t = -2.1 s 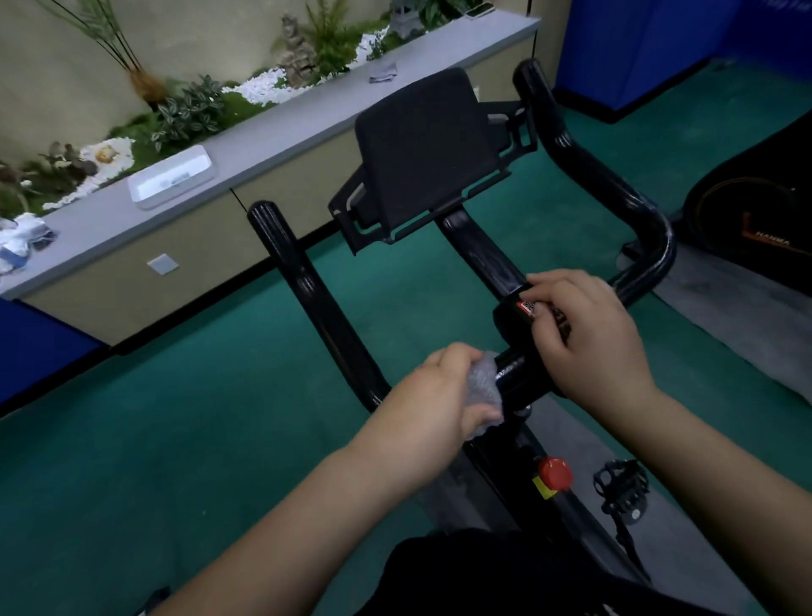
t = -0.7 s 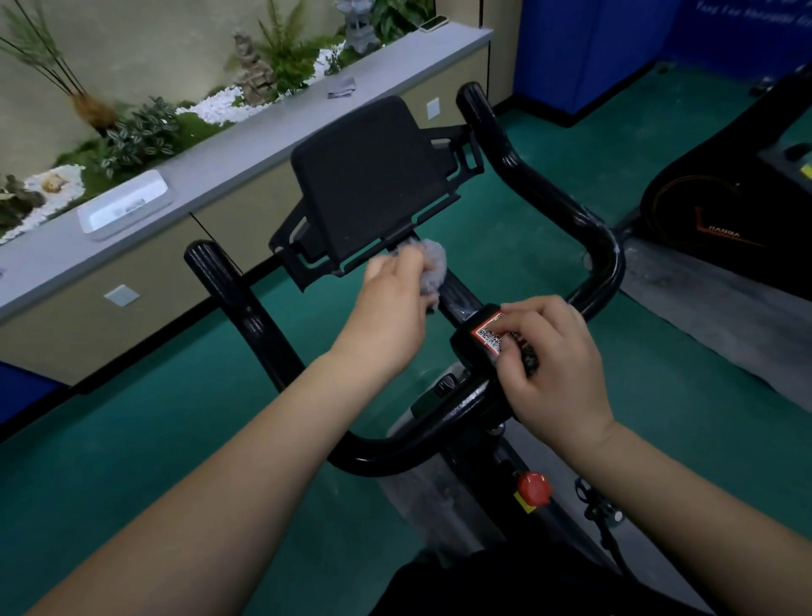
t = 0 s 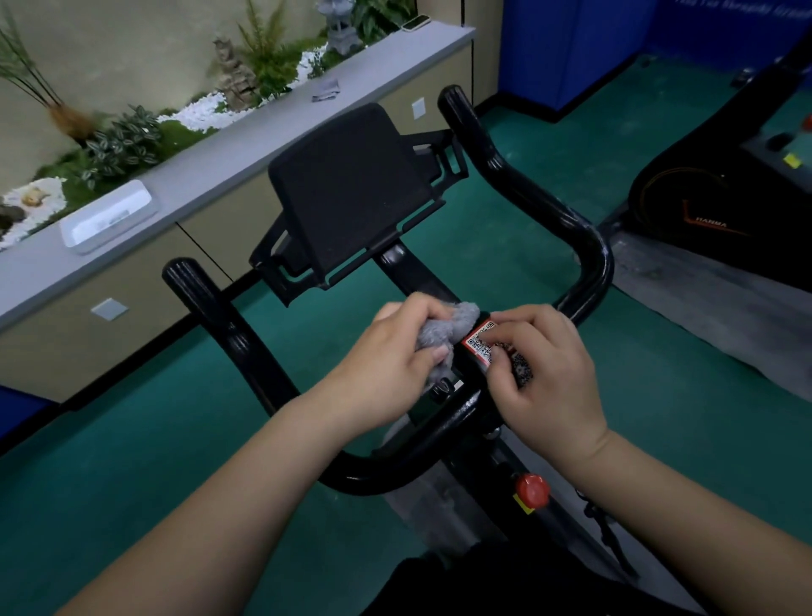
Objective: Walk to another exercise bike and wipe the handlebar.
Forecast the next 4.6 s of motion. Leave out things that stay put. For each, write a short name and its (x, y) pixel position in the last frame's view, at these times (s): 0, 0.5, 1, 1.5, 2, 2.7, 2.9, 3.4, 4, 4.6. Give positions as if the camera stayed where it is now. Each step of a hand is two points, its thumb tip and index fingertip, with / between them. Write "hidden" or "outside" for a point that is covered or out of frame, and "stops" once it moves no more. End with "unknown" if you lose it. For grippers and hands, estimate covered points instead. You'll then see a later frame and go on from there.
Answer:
gray cleaning cloth: (444, 333) (423, 353) (513, 333) (541, 332) (553, 319) (618, 213) (598, 262) (568, 219) (526, 205) (484, 164)
left hand: (445, 343)/(453, 318) (428, 358)/(430, 339) (476, 379)/(467, 314) (478, 410)/(464, 382) (479, 411)/(462, 384) (478, 410)/(463, 382) (481, 412)/(462, 388) (478, 418)/(460, 395) (477, 419)/(460, 397) (480, 409)/(462, 391)
right hand: (501, 344)/(488, 338) (496, 347)/(482, 338) (545, 296)/(537, 302) (542, 311)/(522, 302) (551, 295)/(538, 294) (653, 178)/(631, 200) (605, 252)/(600, 252) (567, 216)/(573, 183) (509, 187)/(535, 173) (472, 179)/(503, 148)

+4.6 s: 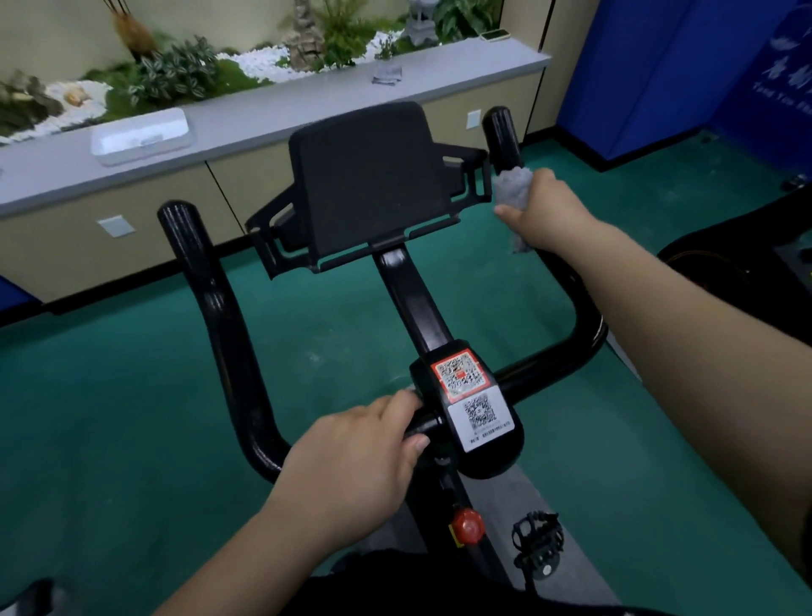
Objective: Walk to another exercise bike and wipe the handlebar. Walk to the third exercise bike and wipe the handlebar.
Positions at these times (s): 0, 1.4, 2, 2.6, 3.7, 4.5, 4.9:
gray cleaning cloth: (513, 194) (545, 370) (544, 373) (586, 307) (587, 292) outside hidden
left hand: (431, 438)/(420, 414) (428, 440)/(418, 420) (424, 445)/(410, 432) (419, 441)/(405, 431) (422, 441)/(423, 405) outside outside
right hand: (496, 205)/(536, 184) (540, 365)/(539, 370) (542, 357)/(514, 373) (565, 289)/(581, 298) (579, 293)/(613, 293) outside unknown

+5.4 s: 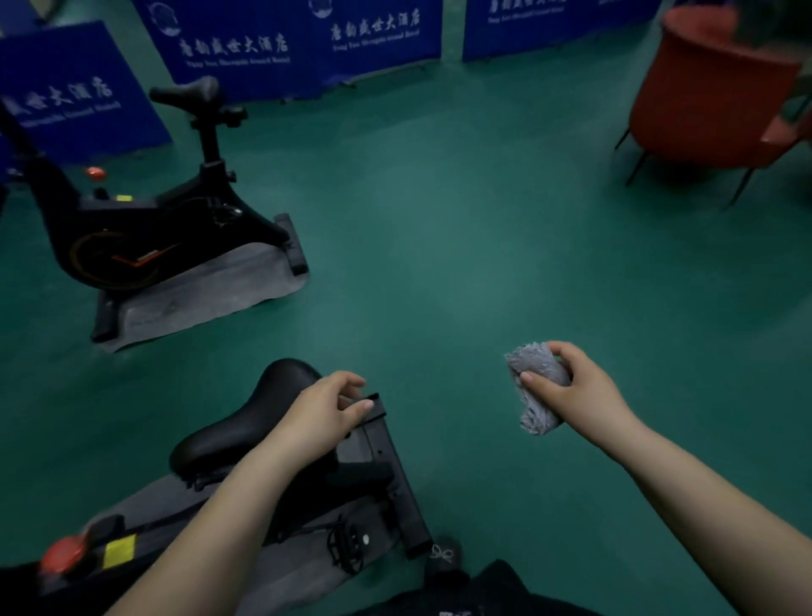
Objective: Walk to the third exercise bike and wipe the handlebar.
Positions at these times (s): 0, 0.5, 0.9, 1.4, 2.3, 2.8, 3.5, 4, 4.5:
gray cleaning cloth: (538, 384) (532, 254) (492, 167) (385, 132) (215, 73) (128, 92) outside outside outside
left hand: (372, 400)/(366, 382) (408, 272)/(402, 262) (406, 210)/(394, 207) (327, 184)/(314, 186) (176, 106)/(161, 107) (90, 127)/(74, 130) outside outside outside
right hand: (521, 376)/(531, 353) (520, 246)/(528, 233) (483, 164)/(483, 155) (376, 130)/(373, 124) (207, 71)/(201, 67) (119, 90)/(114, 89) outside outside outside

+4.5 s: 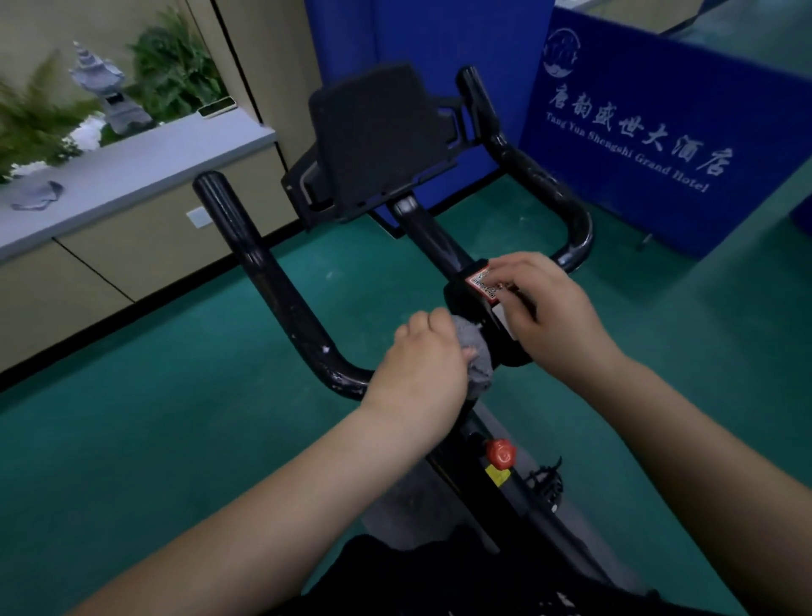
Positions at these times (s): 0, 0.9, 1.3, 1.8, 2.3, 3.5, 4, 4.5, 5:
gray cleaning cloth: (472, 356) (451, 369) (446, 360) (322, 389) (346, 367) (281, 265) (254, 235) (244, 224) (447, 223)
left hand: (471, 342)/(443, 309) (457, 361)/(429, 338) (432, 382)/(426, 342) (319, 387)/(304, 372) (341, 359)/(324, 367) (280, 257)/(236, 261) (259, 231)/(224, 230) (245, 225)/(199, 197) (451, 237)/(442, 203)
right hand: (505, 292)/(490, 280) (496, 281)/(481, 277) (491, 284)/(478, 280) (483, 283)/(474, 280) (488, 284)/(478, 279) (488, 281)/(477, 280) (487, 275)/(476, 276) (491, 274)/(480, 276) (490, 281)/(487, 273)

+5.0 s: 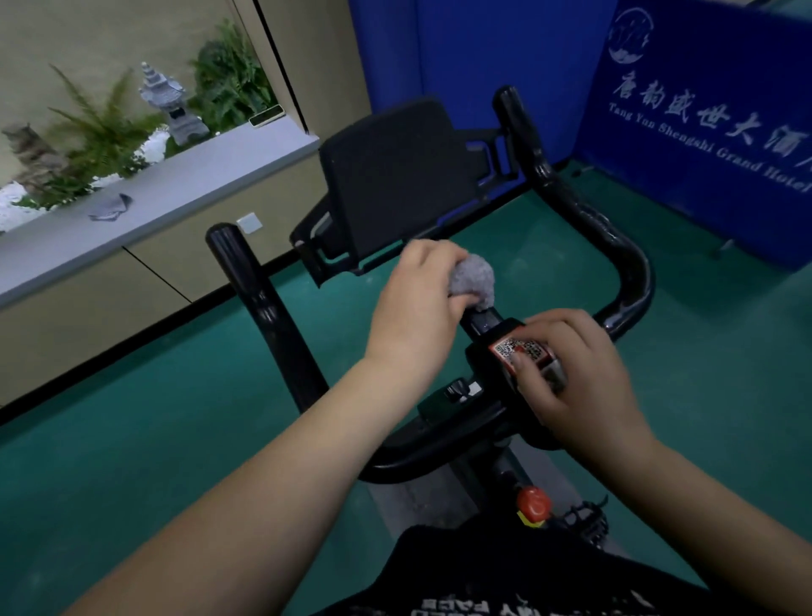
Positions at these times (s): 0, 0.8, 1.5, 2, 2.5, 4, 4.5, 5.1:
gray cleaning cloth: (471, 279) (483, 309) (476, 289) (480, 299) (548, 298) (568, 306) (660, 223) (569, 206)
left hand: (475, 295)/(466, 257) (476, 326)/(482, 293) (465, 310)/(473, 276) (453, 319)/(466, 284) (483, 353)/(468, 308) (476, 396)/(462, 412) (474, 397)/(459, 414) (475, 399)/(456, 419)
right hand: (518, 351)/(517, 337) (524, 350)/(520, 335) (523, 350)/(521, 337) (534, 334)/(529, 323) (579, 269)/(579, 293) (555, 332)/(544, 331) (693, 180)/(666, 208) (560, 204)/(573, 172)

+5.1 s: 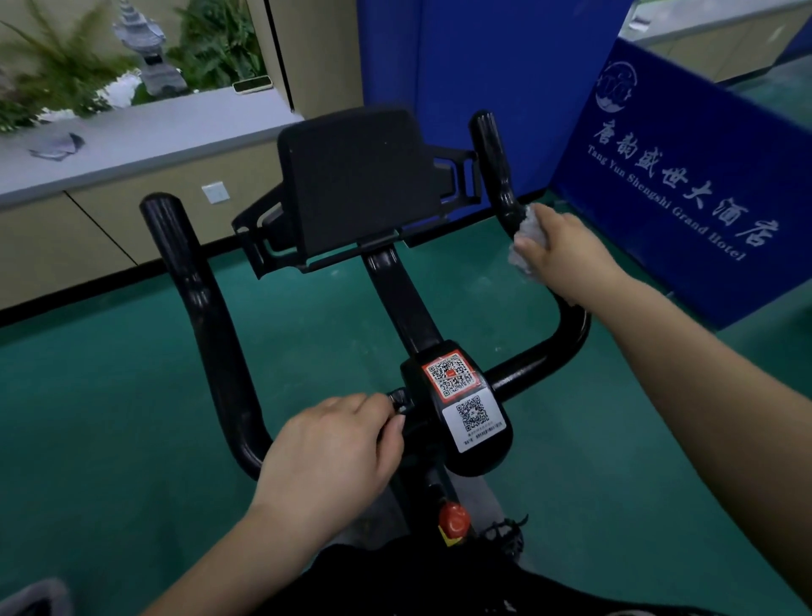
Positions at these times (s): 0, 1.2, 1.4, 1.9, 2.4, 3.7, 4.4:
gray cleaning cloth: (527, 239) (473, 118) (486, 139) (572, 302) (556, 356) (497, 154) (570, 290)
left hand: (400, 418)/(379, 435) (413, 426)/(383, 433) (412, 427)/(382, 434) stops
right hand: (518, 236)/(535, 207) (468, 98)/(484, 108) (473, 141)/(499, 135) (565, 286)/(580, 289) (570, 317)/(539, 338) (483, 170)/(501, 154) (556, 286)/(587, 284)

